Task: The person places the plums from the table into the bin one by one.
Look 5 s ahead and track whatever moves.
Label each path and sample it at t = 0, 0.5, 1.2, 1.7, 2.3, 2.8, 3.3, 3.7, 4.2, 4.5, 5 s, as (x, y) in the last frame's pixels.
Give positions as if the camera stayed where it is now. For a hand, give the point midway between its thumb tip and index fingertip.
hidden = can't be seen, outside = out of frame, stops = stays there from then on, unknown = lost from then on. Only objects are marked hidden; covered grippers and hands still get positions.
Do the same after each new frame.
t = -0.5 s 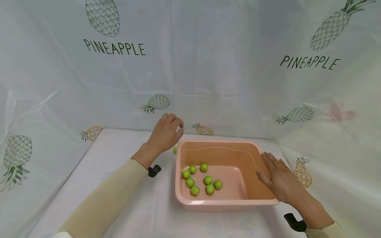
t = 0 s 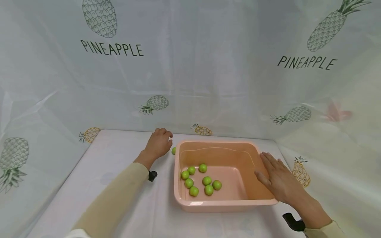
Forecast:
green plum: (174, 151) (174, 151) (174, 152) (172, 145) (180, 135) (199, 158) (202, 164) (201, 165) (195, 179) stops
left hand: (171, 139) (177, 147) (176, 153) (171, 147) (178, 138) (197, 163) (199, 168) (199, 168) (199, 162) (196, 164) (180, 175)

